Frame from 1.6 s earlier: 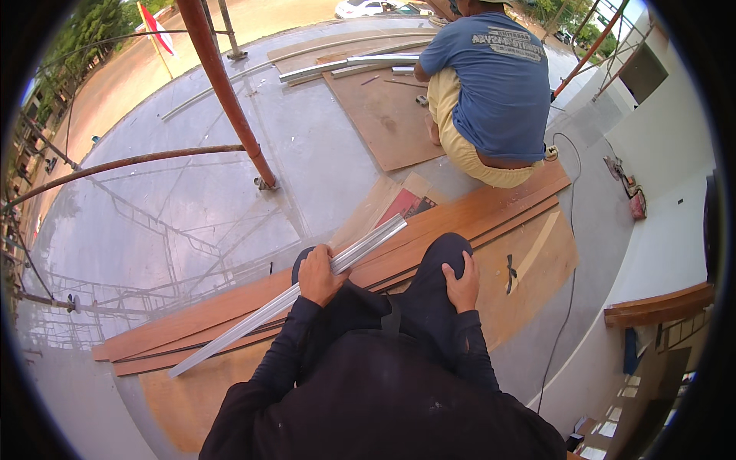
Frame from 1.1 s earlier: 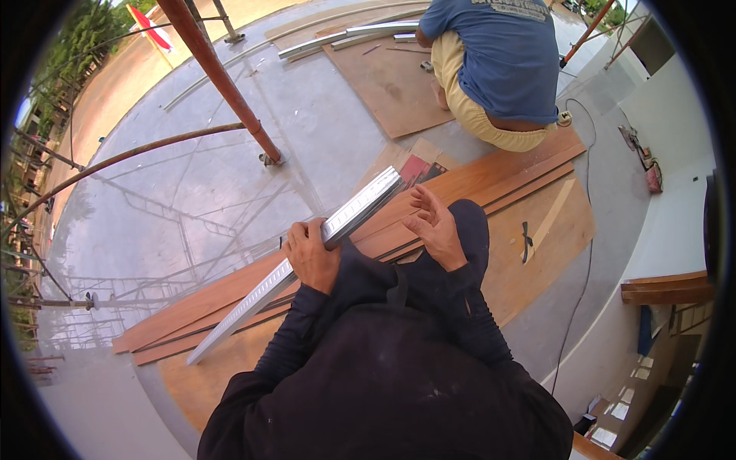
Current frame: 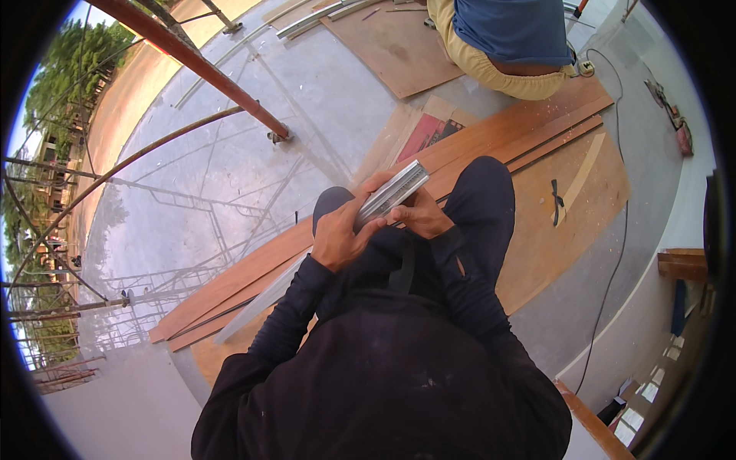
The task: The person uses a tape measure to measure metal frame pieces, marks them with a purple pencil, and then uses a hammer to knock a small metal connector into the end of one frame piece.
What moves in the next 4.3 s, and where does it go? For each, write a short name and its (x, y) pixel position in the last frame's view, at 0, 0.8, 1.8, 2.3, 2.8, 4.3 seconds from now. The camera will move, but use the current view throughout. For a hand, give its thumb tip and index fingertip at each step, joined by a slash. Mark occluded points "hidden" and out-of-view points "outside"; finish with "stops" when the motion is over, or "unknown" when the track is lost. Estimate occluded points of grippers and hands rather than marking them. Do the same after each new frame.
long silver metal channel: (331, 238) (324, 240) (379, 265) (384, 273) stops
claw hammer with orange handle: hidden hidden (492, 259) (471, 268) (475, 262) (467, 267)
left hand: (382, 224)/(367, 195) (371, 210)/(364, 198) (433, 253)/(425, 238) (433, 258)/(428, 240) (430, 260)/(426, 240) (428, 263)/(425, 242)
right hand: (392, 210)/(379, 181) (378, 204)/(375, 186) (480, 265)/(488, 269) (466, 275)/(467, 282) (466, 272)/(469, 280) (461, 274)/(462, 282)

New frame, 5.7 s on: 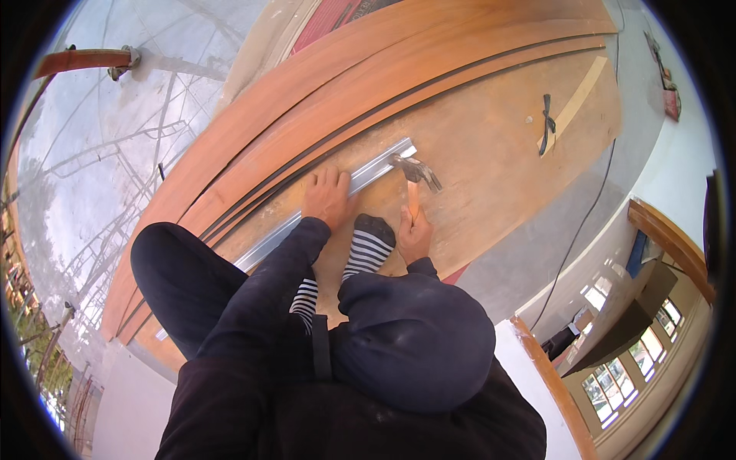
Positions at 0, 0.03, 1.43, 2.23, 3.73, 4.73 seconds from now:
claw hammer with orange handle: (413, 198) (416, 197) (414, 215) (441, 195) (419, 186) (422, 201)
left hand: (357, 195)/(347, 180) (357, 196)/(347, 180) (361, 204)/(352, 183) (360, 199)/(350, 183) (340, 196)/(345, 186) (341, 197)/(344, 188)
right hand: (408, 208)/(412, 216) (410, 208)/(413, 216) (402, 219)/(406, 226) (426, 208)/(425, 216) (407, 199)/(409, 207) (407, 208)/(408, 215)

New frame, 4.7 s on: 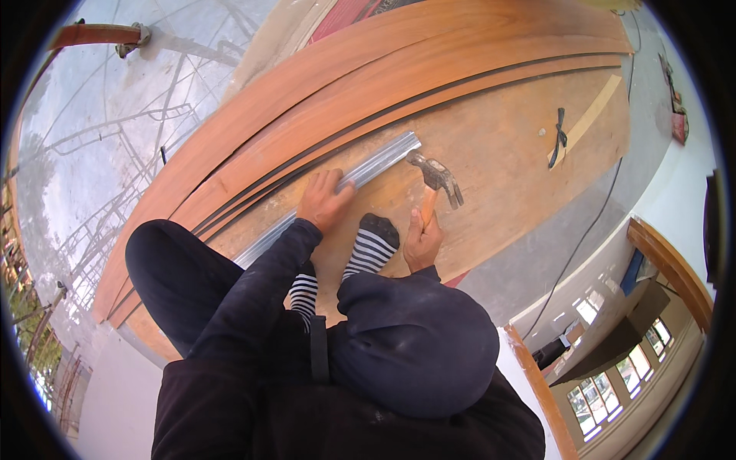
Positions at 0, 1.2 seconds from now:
claw hammer with orange handle: (429, 204) (445, 178)
right hand: (413, 209)/(414, 216) (430, 188)/(425, 200)

